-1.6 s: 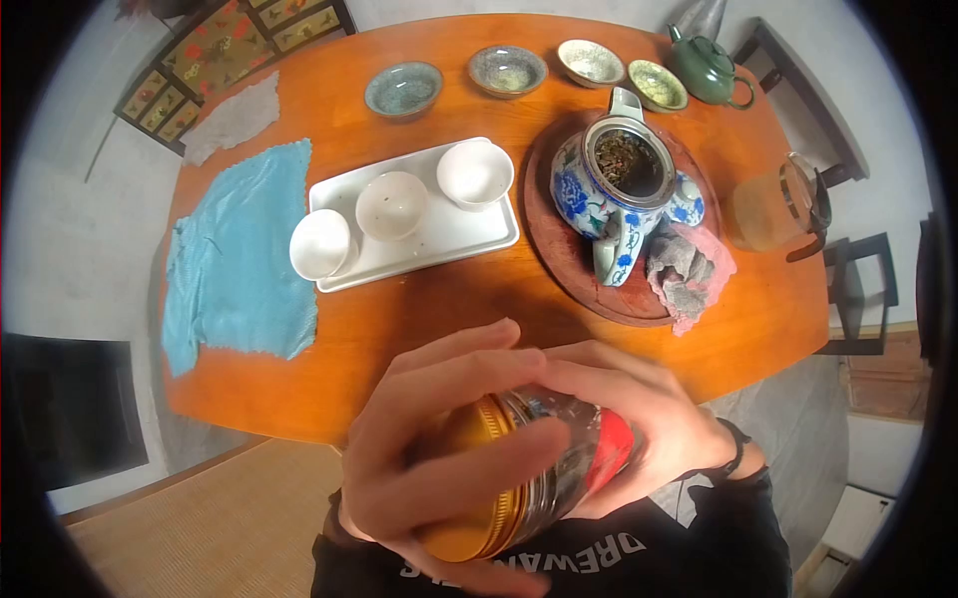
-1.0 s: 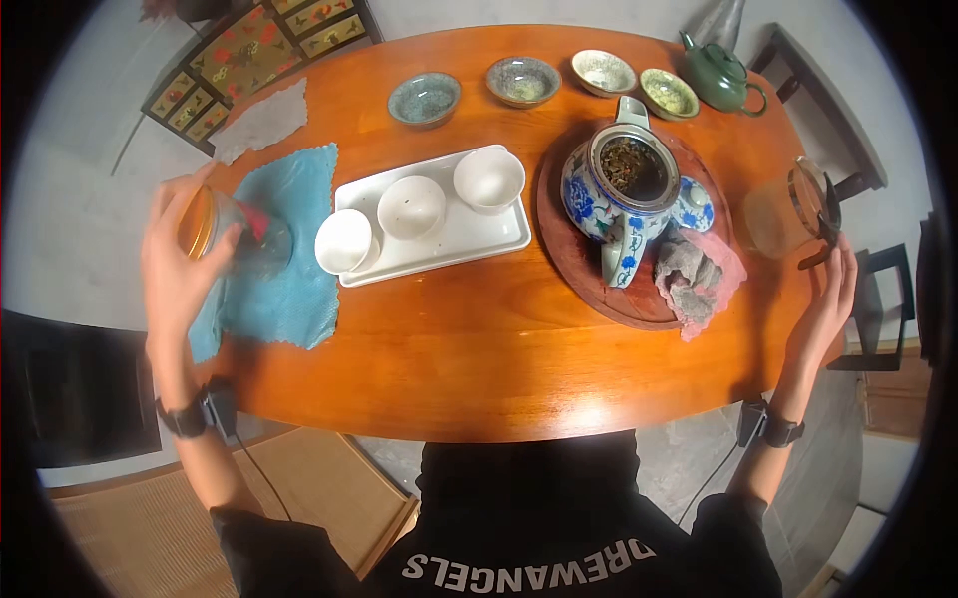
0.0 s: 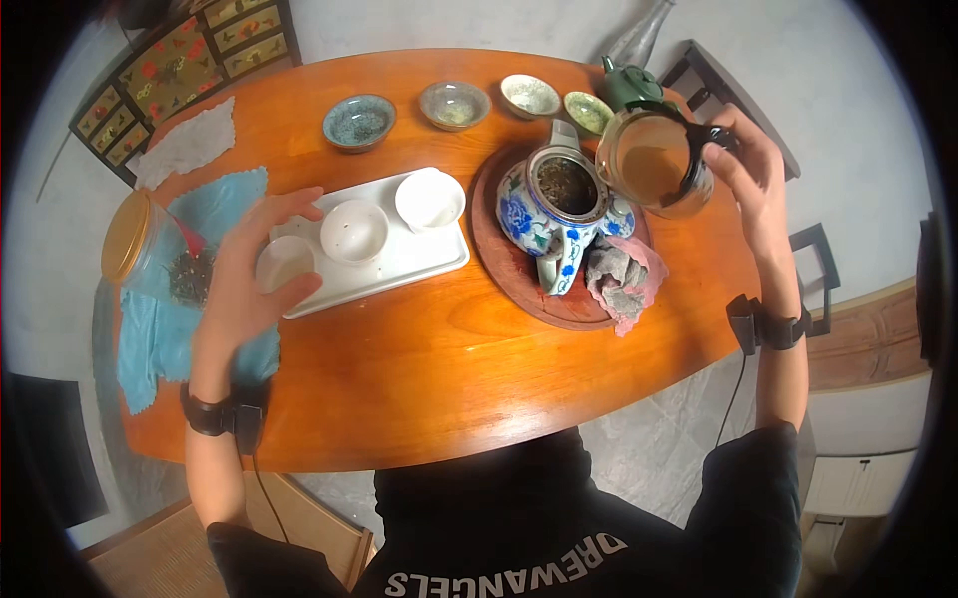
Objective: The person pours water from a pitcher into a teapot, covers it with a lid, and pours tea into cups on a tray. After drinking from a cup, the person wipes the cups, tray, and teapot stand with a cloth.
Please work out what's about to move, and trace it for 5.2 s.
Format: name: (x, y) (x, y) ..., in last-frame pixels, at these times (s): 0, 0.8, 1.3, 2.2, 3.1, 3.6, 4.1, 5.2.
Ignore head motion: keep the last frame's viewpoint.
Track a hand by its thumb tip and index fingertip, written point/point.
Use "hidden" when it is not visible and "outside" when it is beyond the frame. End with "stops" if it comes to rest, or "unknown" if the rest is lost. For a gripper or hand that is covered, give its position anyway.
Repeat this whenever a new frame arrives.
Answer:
glass pitcher with black handle: (656, 160) (632, 145) (677, 155) (697, 200) (690, 203) stops
blue and white porcelain teapot: (554, 205) (554, 205) (554, 205) (554, 205) (554, 205) (554, 205) (575, 207) (555, 188)
blue and white teapot lid: (617, 217) (617, 217) (617, 217) (617, 217) (629, 167) (579, 180) (601, 176) (507, 165)
left hand: (308, 277)/(315, 194) (318, 289)/(319, 215) (313, 294)/(317, 213) (308, 296)/(323, 216) (294, 290)/(302, 206) (321, 284)/(334, 191) (525, 282)/(591, 198) (549, 333)/(497, 203)
right hand: (704, 147)/(708, 152) (674, 137)/(698, 110) (729, 142)/(721, 152) (749, 207)/(741, 214) (644, 175)/(642, 154) (584, 240)/(609, 186) (597, 243)/(624, 193) (587, 167)/(550, 147)

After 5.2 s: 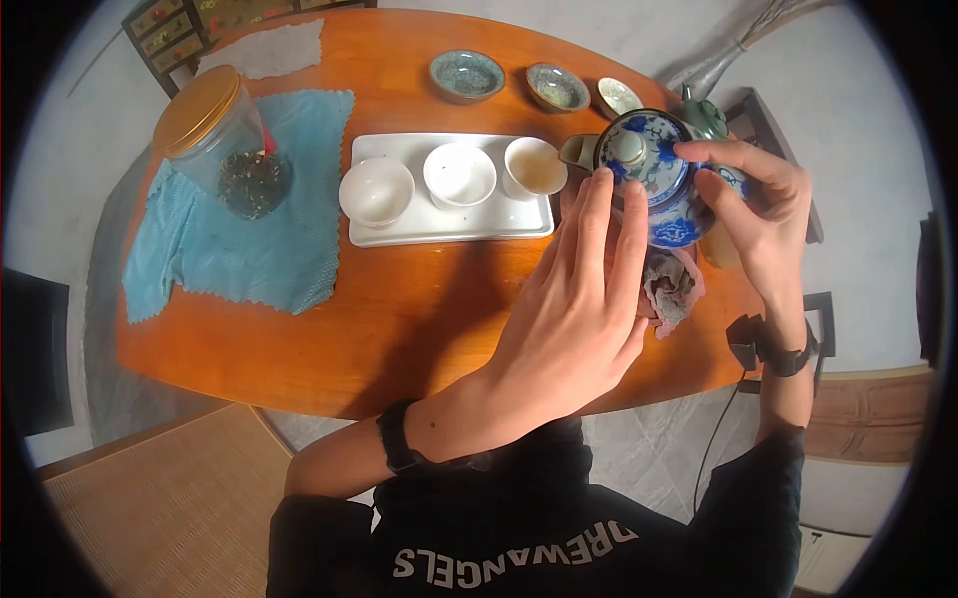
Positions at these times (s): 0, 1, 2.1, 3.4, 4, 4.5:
blue and white porcelain teapot: (659, 187) (603, 156) (580, 122) (639, 78) (710, 97) (718, 121)
blue and white teapot lid: (641, 154) (582, 117) (563, 63) (602, 54) hidden hidden
left hand: (630, 311)/(640, 181) (595, 308)/(583, 159) (567, 249)/(563, 104) (659, 129)/(602, 47) (715, 152)/(676, 70) (719, 172)/(692, 104)
right hand: (705, 177)/(682, 151) (670, 128)/(639, 101) (650, 74)/(617, 48) (634, 28)/(625, 30) (701, 58)/(693, 59) (707, 89)/(697, 82)

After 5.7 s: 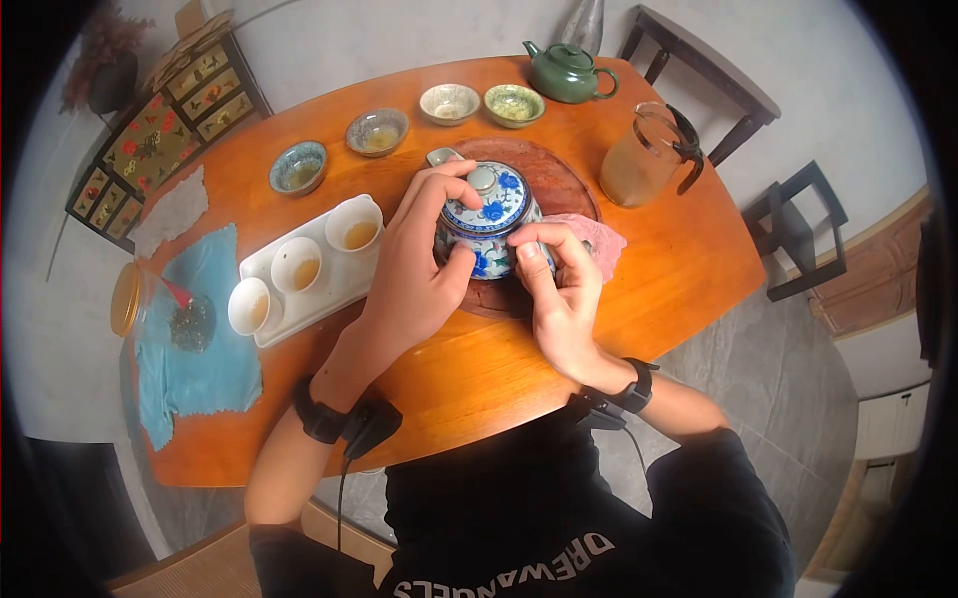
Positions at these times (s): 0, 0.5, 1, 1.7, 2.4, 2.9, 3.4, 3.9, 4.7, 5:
small white teacup: (250, 306) (250, 306) (250, 306) (238, 290) (243, 261) (237, 289) (249, 297) stops
small white teacup: (353, 227) (353, 227) (353, 227) (352, 226) (312, 227) (293, 222) (343, 231) stops
blue-green glazed bowl: (298, 169) (298, 169) (298, 169) (298, 169) (298, 169) (298, 169) (298, 169) (298, 169) (318, 126) (356, 107)
yellow-green glazed bowl: (513, 105) (513, 105) (513, 105) (513, 105) (513, 105) (513, 105) (513, 105) (513, 105) (493, 79) (485, 69)
left hand: (457, 242)/(468, 201) (457, 246)/(481, 220) (255, 322)/(211, 228) (258, 310)/(232, 272) (244, 286)/(242, 238) (256, 309)/(233, 275) (267, 322)/(243, 277) (270, 170)/(262, 106) (314, 154)/(309, 102) (334, 135)/(365, 72)
right hand: (522, 246)/(509, 241) (523, 269)/(509, 263) (578, 242)/(573, 181) (356, 260)/(362, 183) (341, 244)/(298, 195) (317, 240)/(287, 199) (347, 262)/(347, 200) (498, 90)/(513, 41) (476, 82)/(444, 47) (489, 91)/(493, 49)

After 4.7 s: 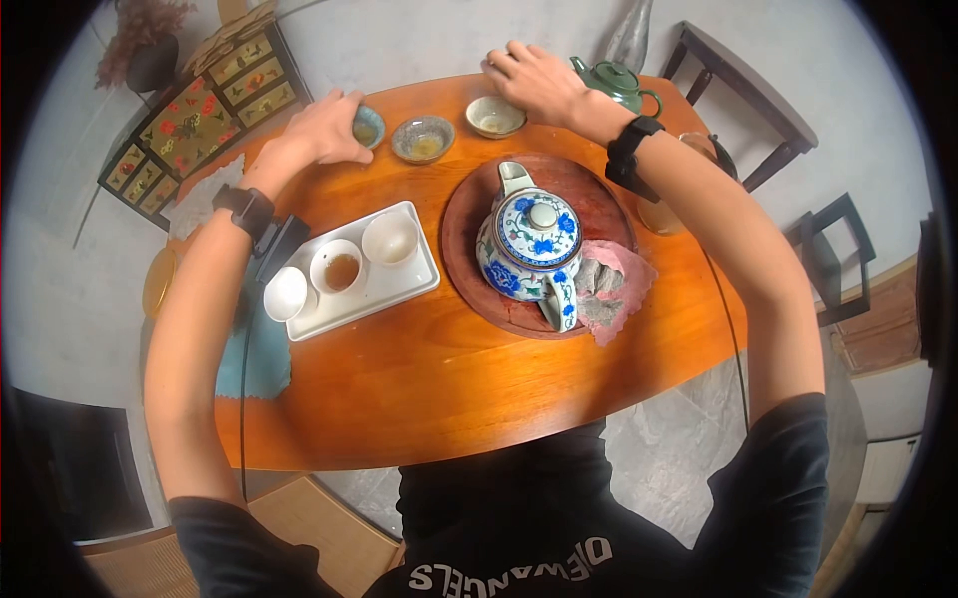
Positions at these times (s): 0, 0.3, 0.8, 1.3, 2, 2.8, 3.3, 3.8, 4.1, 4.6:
blue-green glazed bowl: (364, 129) (403, 113) (393, 109) (347, 153) (344, 159) (339, 167) stops
gray glazed bowl: (424, 139) (424, 139) (424, 139) (424, 139) (424, 139) (424, 139) (424, 139) (428, 137) (431, 135) (507, 84)
cream glazed bowl: (494, 117) (494, 117) (494, 117) (494, 117) (494, 117) (494, 117) (494, 117) (485, 117) (480, 116) (633, 62)
yellow-green glazed bowl: (538, 95) (532, 85) (549, 108) (549, 114) (566, 127) stops
left hand: (358, 156)/(355, 104) (379, 140)/(413, 79) (387, 139)/(389, 78) (355, 177)/(339, 134) (357, 185)/(339, 138) (379, 143)/(371, 91) (416, 153)/(412, 90) (425, 169)/(418, 101) (437, 167)/(427, 117) (512, 120)/(510, 69)
right hand: (523, 96)/(493, 58) (535, 107)/(541, 64) (525, 115)/(571, 88) (523, 124)/(561, 98) (562, 79)/(569, 74) (491, 83)/(477, 77) (486, 81)/(473, 68) (474, 140)/(471, 87) (487, 148)/(471, 95) (639, 96)/(619, 31)

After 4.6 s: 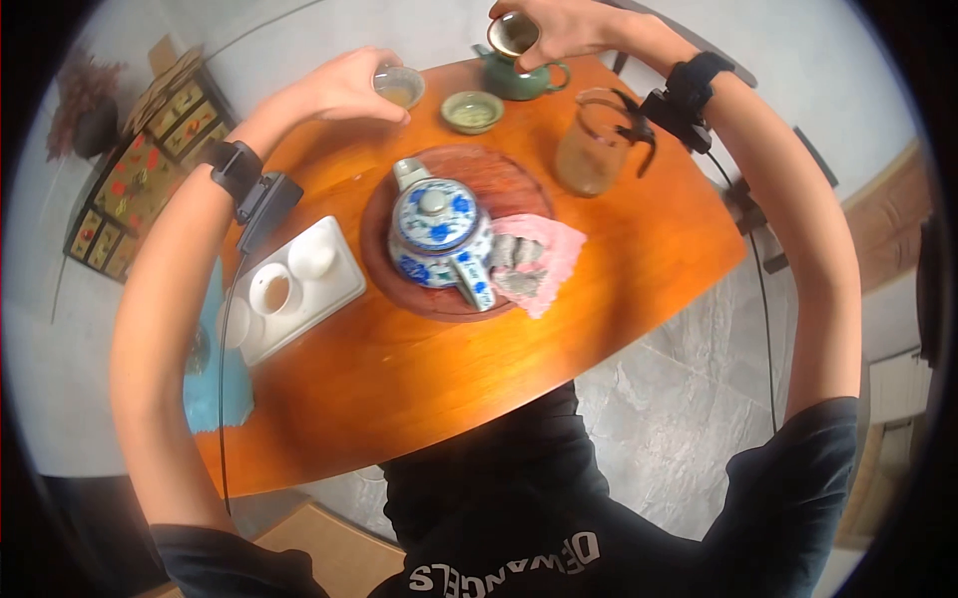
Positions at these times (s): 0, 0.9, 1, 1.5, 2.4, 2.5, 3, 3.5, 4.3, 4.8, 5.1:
small white teacup: (271, 290) (271, 290) (271, 290) (271, 290) (271, 290) (271, 290) (271, 290) (261, 236) (641, 87) (649, 84) (636, 64)
gray glazed bowl: (397, 87) (588, 81) (604, 86) (529, 40) (345, 154) (337, 159) stops
cream glazed bowl: (513, 34) (642, 67) (653, 61) (608, 35) (373, 127) (374, 128) (385, 126) stops
left hand: (401, 119)/(398, 71) (572, 104)/(581, 50) (575, 95)/(618, 51) (505, 62)/(532, 6) (349, 183)/(337, 131) (345, 164)/(327, 105) (250, 426)/(210, 413) (261, 434)/(229, 430) (268, 427)/(234, 423) (268, 426)/(243, 422) (268, 427)/(247, 425)
right hand: (524, 65)/(498, 9) (645, 83)/(642, 40) (656, 94)/(667, 66) (610, 38)/(628, 4) (380, 156)/(371, 115) (384, 158)/(373, 115) (290, 308)/(259, 263) (268, 256)/(242, 218) (653, 103)/(624, 59) (653, 87)/(623, 73) (640, 81)/(602, 59)

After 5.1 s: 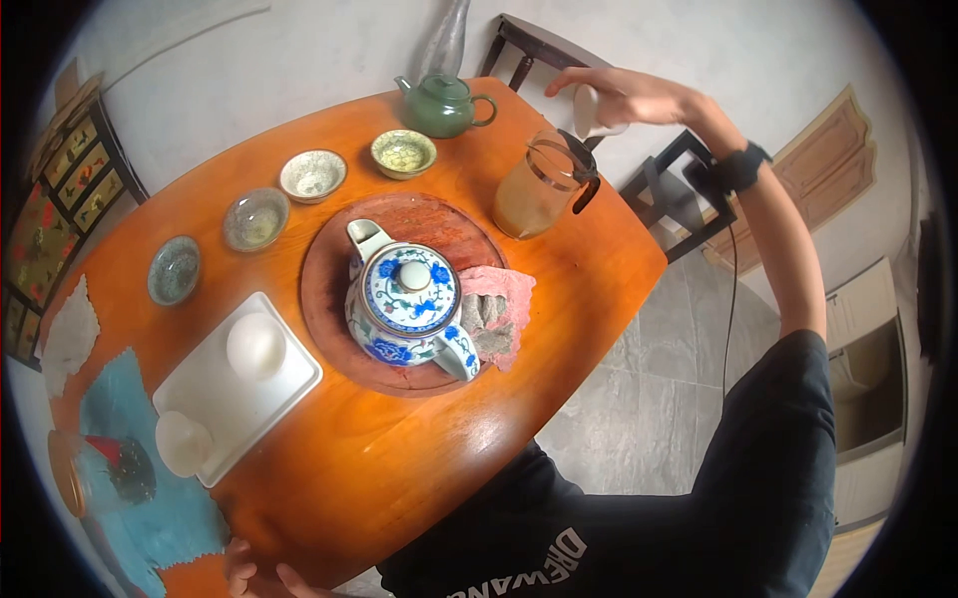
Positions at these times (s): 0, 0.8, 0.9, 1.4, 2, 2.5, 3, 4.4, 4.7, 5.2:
small white teacup: (181, 443) (181, 443) (181, 443) (181, 443) (181, 443) (181, 446) (183, 455) (174, 474) (177, 465) (181, 451)
small white teacup: (597, 111) (178, 280) (171, 343) (199, 392) stops
pink and gray cloth: (495, 315) (495, 315) (495, 315) (495, 315) (495, 315) (393, 171) (160, 462) (171, 352) (248, 362) (239, 467)
left hand: (275, 560)/(248, 563) (285, 556)/(246, 550) (285, 556)/(245, 549) (281, 555)/(242, 545) (200, 481)/(136, 426) (207, 468)/(160, 404) (213, 474)/(150, 404) (207, 480)/(124, 414) (212, 429)/(172, 365) (208, 470)/(164, 394)
right hand: (603, 129)/(556, 101) (204, 307)/(160, 267) (202, 364)/(152, 323) (233, 408)/(189, 368) (499, 326)/(473, 296) (427, 191)/(376, 137) (173, 448)/(134, 448) (137, 316)/(129, 294) (253, 342)/(222, 314) (256, 454)/(233, 442)

